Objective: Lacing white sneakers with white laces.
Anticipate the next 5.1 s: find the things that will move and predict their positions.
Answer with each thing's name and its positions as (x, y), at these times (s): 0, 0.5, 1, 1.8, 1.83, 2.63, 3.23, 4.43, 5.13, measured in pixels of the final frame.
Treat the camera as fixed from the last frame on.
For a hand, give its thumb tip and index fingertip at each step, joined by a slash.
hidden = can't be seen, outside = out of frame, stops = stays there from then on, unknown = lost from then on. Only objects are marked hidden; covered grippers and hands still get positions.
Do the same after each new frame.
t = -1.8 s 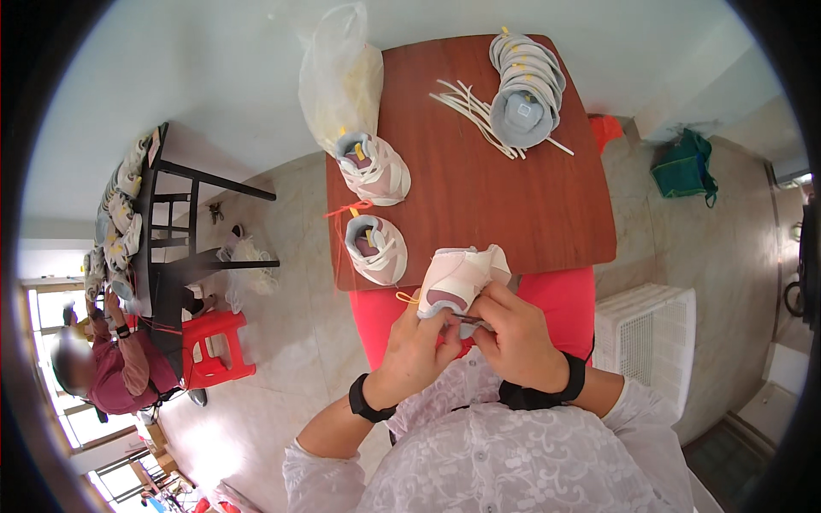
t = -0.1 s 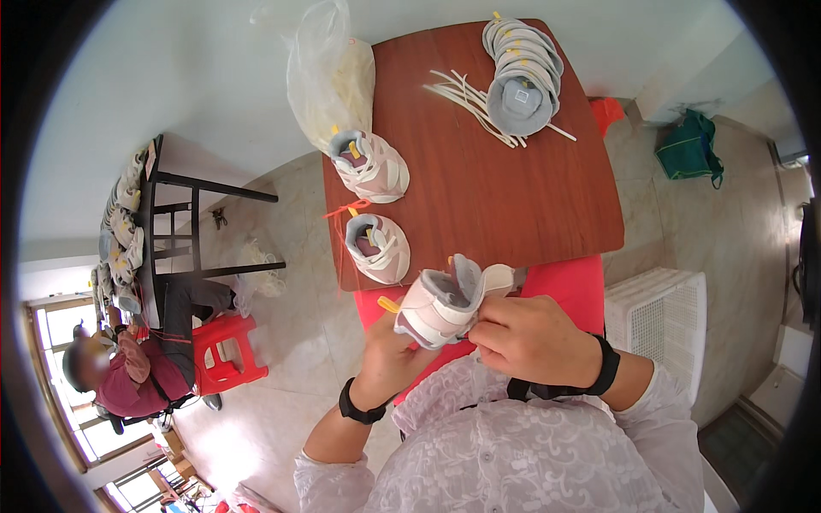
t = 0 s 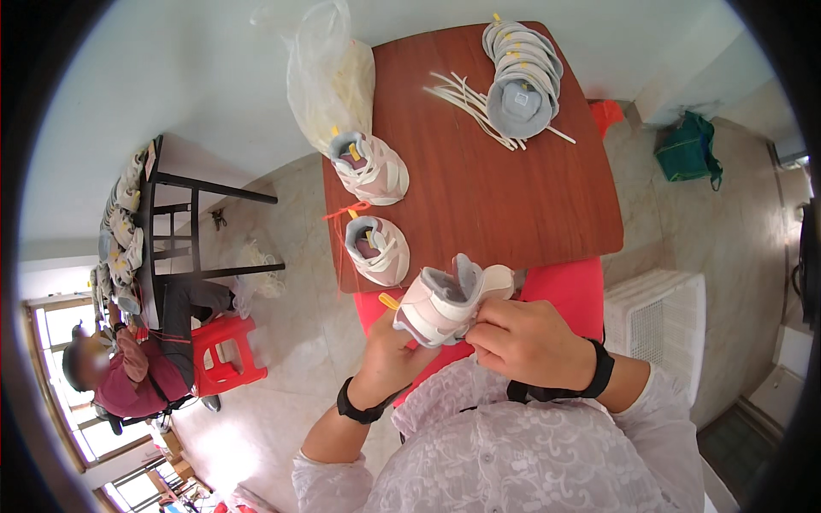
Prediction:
white and pink sneaker upper: (449, 301) (454, 295) (458, 293) (476, 280) (481, 281) (487, 328) (484, 340) (490, 341) (491, 339)
green-handled lacing awl: hidden hidden hidden (530, 256) (534, 258) (501, 301) (470, 321) (501, 296) (496, 290)
left hand: (435, 336)/(445, 319) (442, 333)/(449, 311) (450, 333)/(457, 307) (448, 315)/(448, 296) (451, 319)/(452, 298) (457, 300)/(466, 288) (459, 302)/(463, 292) (468, 307)/(464, 295) (471, 308)/(463, 296)
right hand: (482, 343)/(488, 340) (487, 335)/(490, 331) (488, 336)/(492, 333) (504, 263)/(493, 261) (507, 259)/(494, 258) (492, 310)/(484, 302) (485, 321)/(484, 314) (494, 309)/(504, 299) (486, 301)/(498, 297)

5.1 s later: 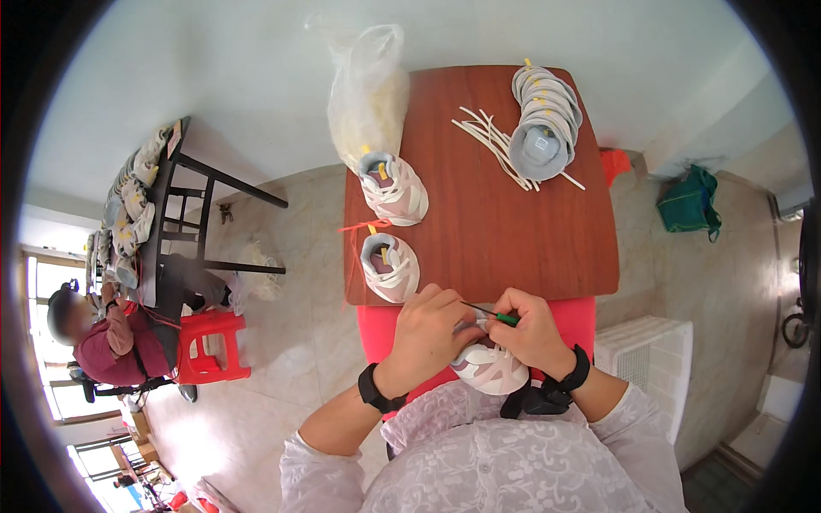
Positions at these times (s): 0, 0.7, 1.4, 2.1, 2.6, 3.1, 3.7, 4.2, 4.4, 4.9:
white and pink sneaker upper: (490, 362) (493, 357) (492, 357) (489, 356) (493, 363) (486, 301) (492, 315) (491, 333) (493, 344) (494, 315)
green-handled lacing awl: (499, 317) (488, 317) (489, 309) (482, 307) (499, 310) (539, 304) (536, 282) (522, 293) (524, 293) (537, 273)
left hand: (474, 332)/(468, 319) (462, 326)/(462, 316) (465, 318)/(463, 309) (467, 315)/(463, 312) (470, 329)/(481, 315) (451, 312)/(457, 296) (477, 333)/(471, 280) (460, 301)/(466, 296) (455, 300)/(470, 297) (468, 316)/(487, 287)
right hand: (489, 326)/(500, 324) (490, 329)/(502, 314) (484, 319)/(485, 306) (483, 314)/(491, 302) (491, 320)/(500, 311) (527, 300)/(508, 298) (519, 284)/(508, 285) (504, 303)/(494, 312) (512, 293)/(498, 304) (523, 272)/(508, 280)

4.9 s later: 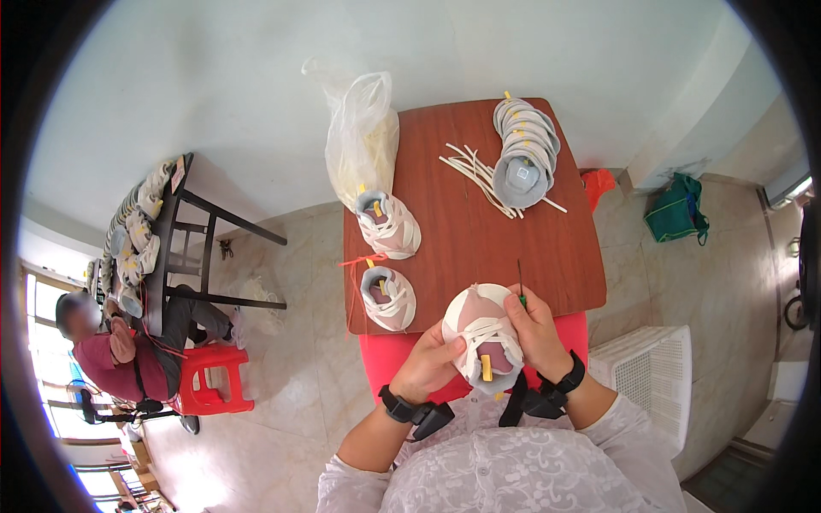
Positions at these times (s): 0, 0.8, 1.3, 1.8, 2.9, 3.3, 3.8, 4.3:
white and pink sneaker upper: (484, 336) (427, 276) (375, 219) (387, 222) (393, 230) stops
green-handled lacing awl: (522, 295) (454, 230) (418, 197) (409, 188) (517, 175) hidden hidden hidden
left hand: (460, 338)/(477, 312) (444, 305)/(423, 273) (397, 250)/(395, 233) (375, 241)/(364, 228) (353, 243)/(345, 229) (424, 300)/(430, 297) (459, 270)/(460, 262) (495, 204)/(494, 201)
right hand: (508, 295)/(496, 304) (463, 238)/(445, 236) (403, 196)/(392, 200) (399, 189)/(397, 190) (500, 168)/(509, 170) (533, 171)/(544, 154) (538, 173)/(549, 155) (542, 179)/(551, 171)

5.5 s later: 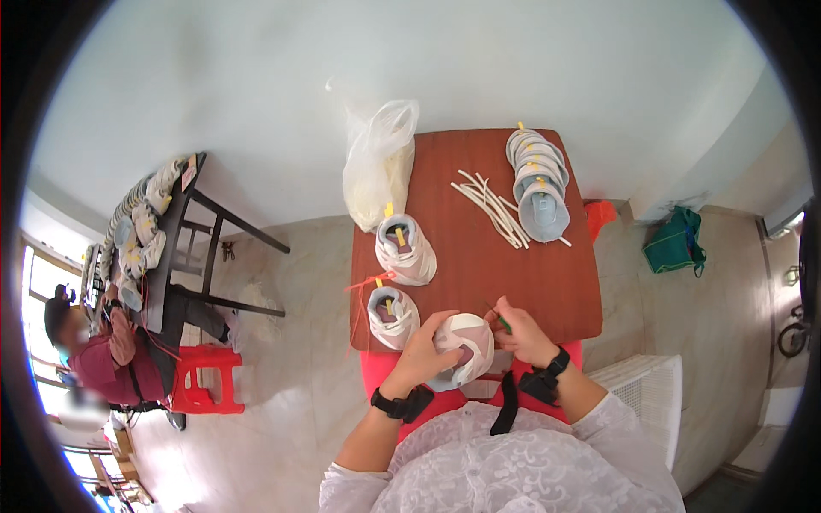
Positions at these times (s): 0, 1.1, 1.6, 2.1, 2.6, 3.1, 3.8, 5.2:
white and pink sneaker upper: (463, 349) (473, 389) (479, 362) (446, 356) (425, 329) (495, 341) (481, 348) (477, 337)
green-handled lacing awl: (503, 323) (504, 387) (510, 350) (525, 352) (541, 354) (558, 356) (546, 353) (527, 359)
white shoelace: hidden hidden hidden hidden (497, 224) (526, 351) (516, 346) (492, 356)
left hand: (463, 351)/(457, 312) (475, 384)/(481, 372) (470, 360)/(469, 335) (445, 363)/(445, 340) (413, 331)/(420, 318) (479, 334)/(488, 327) (474, 344)/(478, 329) (469, 355)/(465, 331)
right hand: (498, 321)/(481, 327) (489, 403)/(487, 379) (486, 361)/(491, 347) (487, 197)/(494, 199) (496, 220)/(496, 227) (539, 351)/(538, 351) (519, 358)/(519, 356) (511, 353)/(511, 350)

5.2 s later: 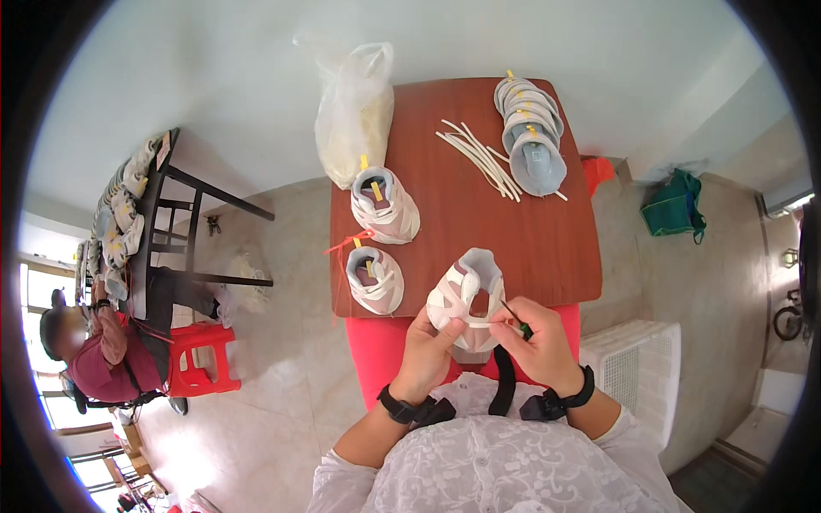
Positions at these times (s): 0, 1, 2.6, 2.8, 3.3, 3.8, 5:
white and pink sneaker upper: (467, 300) (465, 305) (460, 317) (461, 319) (453, 317) (452, 315) (444, 307)
green-handled lacing awl: (522, 326) (507, 324) (490, 333) (492, 335) (488, 340) (480, 343) (459, 328)
white shoelace: (484, 322) (484, 329) (470, 336) (470, 338) (471, 332) (469, 331) (460, 322)
left hand: (458, 320)/(454, 293) (462, 328)/(460, 305) (460, 347)/(461, 323) (462, 348)/(463, 326) (448, 335)/(449, 318) (448, 335)/(447, 315) (445, 331)/(441, 313)
right hand: (504, 318)/(504, 315) (483, 332)/(490, 327) (478, 343)/(486, 335) (479, 345)/(487, 337) (488, 347)/(490, 334) (479, 346)/(486, 343) (467, 338)/(473, 336)

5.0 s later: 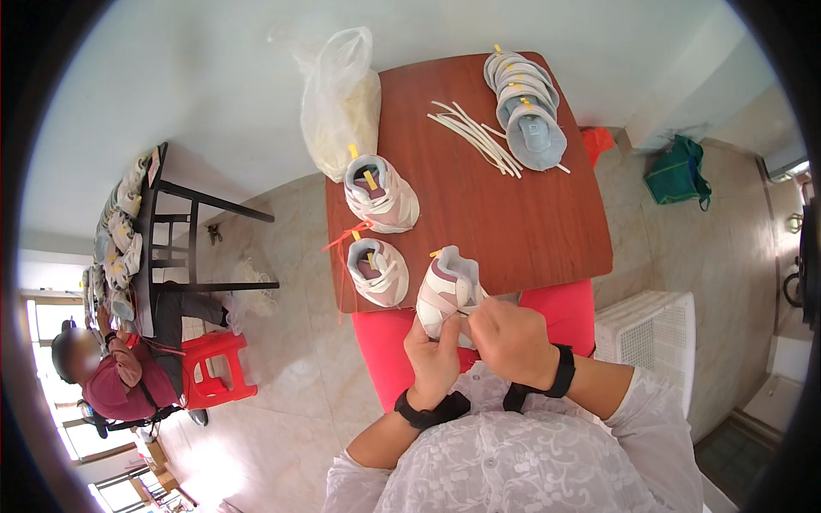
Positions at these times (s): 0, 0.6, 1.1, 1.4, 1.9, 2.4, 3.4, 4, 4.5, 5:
white and pink sneaker upper: (450, 295) (450, 301) (449, 298) (450, 299) (449, 299) (448, 298) (453, 293) (447, 288) (442, 277) (452, 289)
white shoelace: (468, 309) (458, 310) (458, 312) (458, 313) (458, 313) (462, 311) (477, 309) (459, 307) (450, 298) (463, 304)
left hand: (454, 320)/(448, 302) (449, 307)/(448, 292) (444, 313)/(444, 293) (442, 313)/(444, 294) (442, 314)/(445, 299) (443, 319)/(443, 300) (454, 319)/(451, 304) (446, 311)/(443, 294) (442, 305)/(437, 287) (448, 301)/(448, 283)
right hand: (476, 326)/(483, 323) (477, 315)/(479, 310) (487, 328)/(471, 311) (489, 332)/(473, 314) (486, 334)/(473, 316) (483, 338)/(475, 318) (483, 338)/(472, 321) (469, 320)/(469, 315) (464, 326)/(460, 314) (484, 318)/(486, 307)

